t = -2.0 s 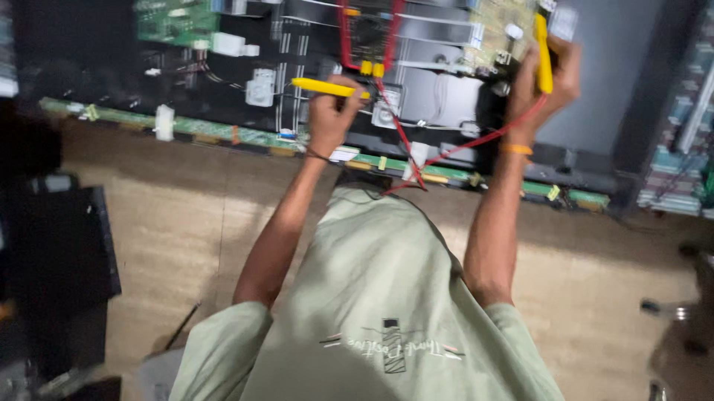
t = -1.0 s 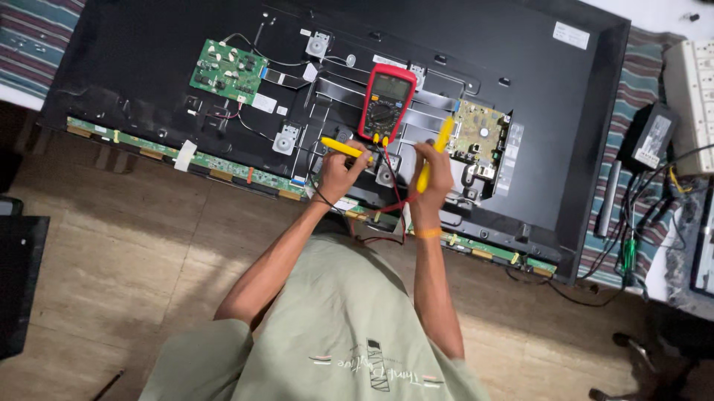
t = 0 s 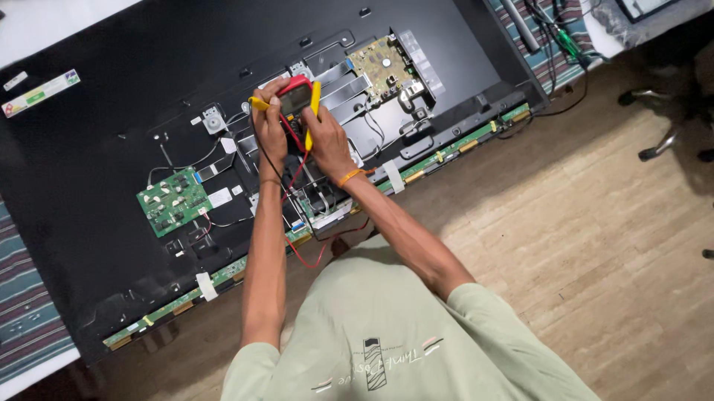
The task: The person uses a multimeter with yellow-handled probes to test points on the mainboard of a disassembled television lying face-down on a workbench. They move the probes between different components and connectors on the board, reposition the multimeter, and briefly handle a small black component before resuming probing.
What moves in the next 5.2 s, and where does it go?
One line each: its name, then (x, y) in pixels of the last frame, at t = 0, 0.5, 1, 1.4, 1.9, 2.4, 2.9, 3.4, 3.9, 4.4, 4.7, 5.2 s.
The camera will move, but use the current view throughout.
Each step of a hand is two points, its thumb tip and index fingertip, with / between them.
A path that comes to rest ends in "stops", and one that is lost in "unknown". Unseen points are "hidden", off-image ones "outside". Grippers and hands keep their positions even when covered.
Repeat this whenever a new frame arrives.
red digital multimeter: (298, 106) (293, 110) (296, 116) (299, 118) (318, 120) stops
yellow probe with black lead: (261, 104) (255, 108) (256, 105) (257, 110) (241, 141) (295, 226) (421, 171) (409, 153) (354, 124) (327, 158) (338, 143) (344, 136)
yellow probe with red lead: (312, 115) (310, 120) (322, 132) (408, 192) (398, 208) (406, 204) (450, 142) (466, 114) (479, 108) (476, 113) (472, 113) (480, 112)
left hand: (274, 98)/(284, 87) (270, 103)/(280, 88) (269, 104)/(277, 86) (269, 106)/(276, 93) (251, 124)/(253, 105) (309, 206)/(314, 195) (439, 153)/(431, 140) (425, 134)/(419, 130) (369, 105)/(365, 112) (339, 130)/(339, 137) (350, 127)/(348, 134) (352, 123)/(350, 132)
right hand: (305, 125)/(305, 118) (301, 124)/(309, 117) (303, 132)/(316, 131) (400, 193)/(397, 183) (386, 214)/(392, 191) (394, 207)/(393, 199) (432, 157)/(437, 135) (453, 120)/(451, 100) (471, 99)/(454, 104) (466, 106)/(455, 108) (459, 106)/(451, 108) (468, 106)/(458, 108)

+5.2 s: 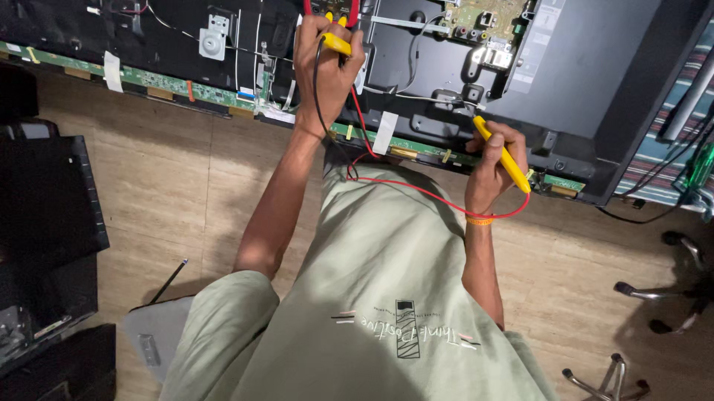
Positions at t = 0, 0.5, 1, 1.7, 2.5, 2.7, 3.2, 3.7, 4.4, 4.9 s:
yellow probe with red lead: (502, 154) (500, 155) (514, 114) (522, 43) (510, 44) (511, 45) (508, 43) (521, 46) stops
right hand: (497, 136)/(490, 126) (495, 137)/(488, 129) (503, 90)/(514, 74) (494, 26)/(491, 26) (481, 25)/(485, 25) (480, 26)/(485, 26) (477, 23)/(484, 23) (491, 29)/(487, 32) stops

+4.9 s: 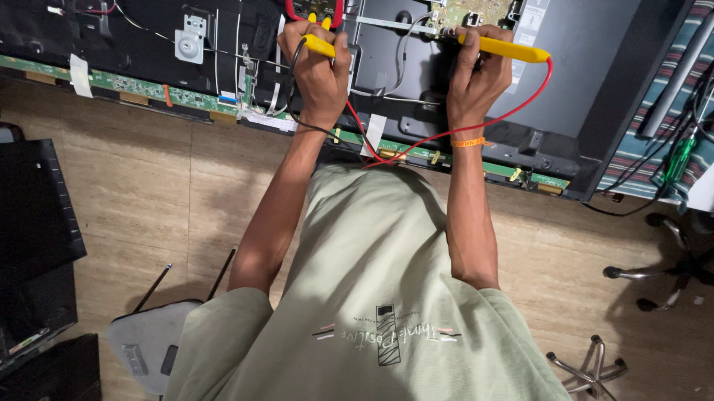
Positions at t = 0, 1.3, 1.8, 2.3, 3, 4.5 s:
right hand: (475, 32)/(473, 33) (467, 33)/(467, 36) (465, 33)/(467, 35) (488, 31)/(495, 23) (485, 21)/(492, 20) (478, 16)/(485, 25)

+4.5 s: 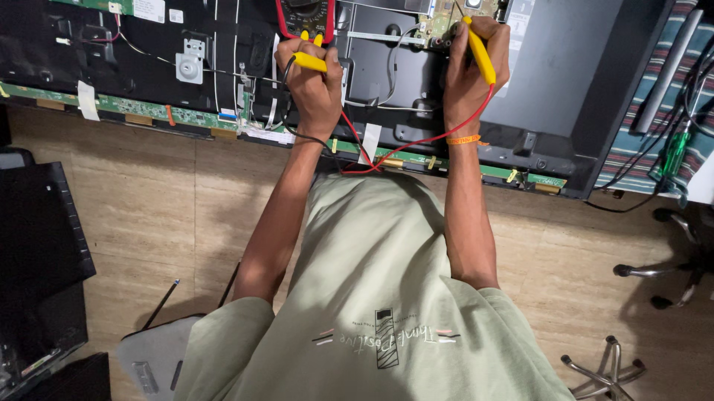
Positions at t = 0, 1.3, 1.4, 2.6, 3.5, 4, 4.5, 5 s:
yellow probe with red lead: (480, 51) (477, 47) (477, 47) (474, 47) (458, 27) (455, 25) (448, 29) (448, 30)
right hand: (465, 24)/(472, 31) (464, 24)/(475, 25) (464, 23)/(473, 25) (460, 23)/(469, 22) (447, 5)/(459, 3) (446, 3)/(457, 4) (437, 8)/(452, 7) (439, 6)/(454, 7)

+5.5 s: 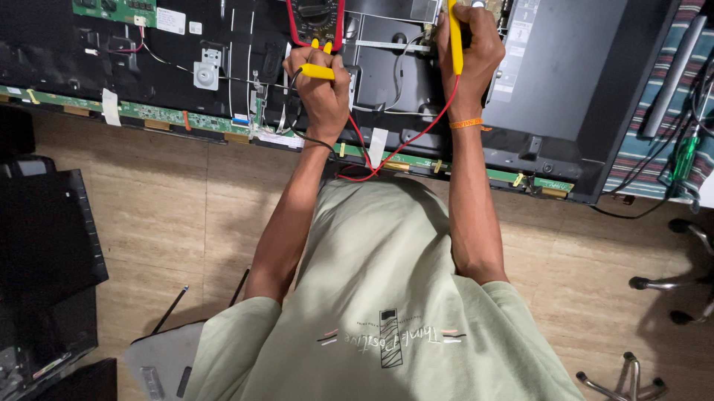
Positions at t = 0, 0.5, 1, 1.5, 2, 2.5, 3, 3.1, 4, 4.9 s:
yellow probe with black lead: (318, 72) (318, 73) (319, 73) (324, 66) (327, 56) (331, 53) (330, 53) (330, 53) (327, 61) (326, 61)
yellow probe with red lead: (455, 37) (460, 38) (462, 37) (468, 38) (471, 38) (470, 38) stops
left hand: (344, 58)/(336, 68) (344, 58)/(337, 70) (344, 57)/(337, 69) (348, 56)/(340, 65) (350, 49)/(342, 56) (353, 47)/(344, 49) (354, 47)/(347, 53) (354, 48)/(347, 54) (351, 52)/(344, 53) (348, 52)/(340, 56)
right hand: (446, 14)/(460, 14) (448, 14)/(461, 16) (451, 13)/(464, 15) (462, 9)/(469, 11) (460, 12)/(467, 14) (457, 13)/(464, 17) (457, 18)/(464, 18) stops

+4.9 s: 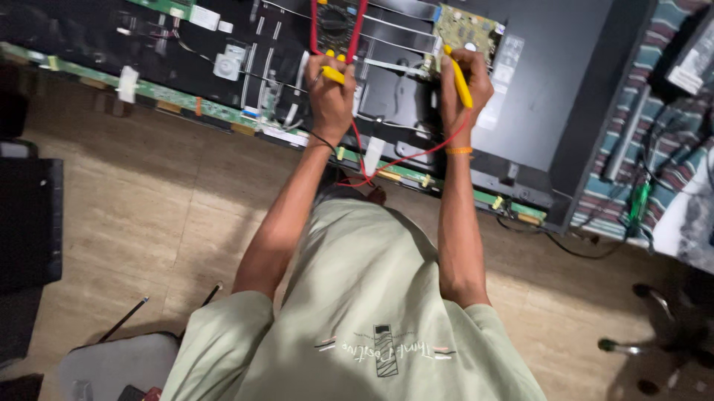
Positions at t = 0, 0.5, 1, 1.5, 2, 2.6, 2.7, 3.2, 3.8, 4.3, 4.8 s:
yellow probe with black lead: (334, 75) (348, 61) (349, 57) (347, 54) (348, 57) (348, 56) (348, 58) (349, 59) (349, 59) (348, 62) (327, 76)
yellow probe with red lead: (460, 78) (462, 69) (461, 64) (461, 63) (461, 65) (462, 65) (462, 66) (461, 67) (462, 69) (465, 68) (451, 79)
left hand: (354, 70)/(347, 73) (363, 58)/(354, 62) (363, 55)/(355, 60) (362, 54)/(355, 57) (361, 56)/(354, 55) (361, 58)/(354, 59) (361, 58)/(354, 59) (363, 57)/(354, 60) (363, 60)/(355, 62) (362, 62)/(355, 62) (347, 71)/(341, 73)
right hand: (449, 59)/(455, 59) (448, 52)/(454, 57) (448, 48)/(454, 52) (449, 54)/(453, 52) (449, 48)/(453, 51) (450, 47)/(456, 49) (449, 45)/(455, 49) (450, 47)/(455, 49) (449, 45)/(454, 50) (453, 49)/(460, 47) (443, 63)/(449, 58)

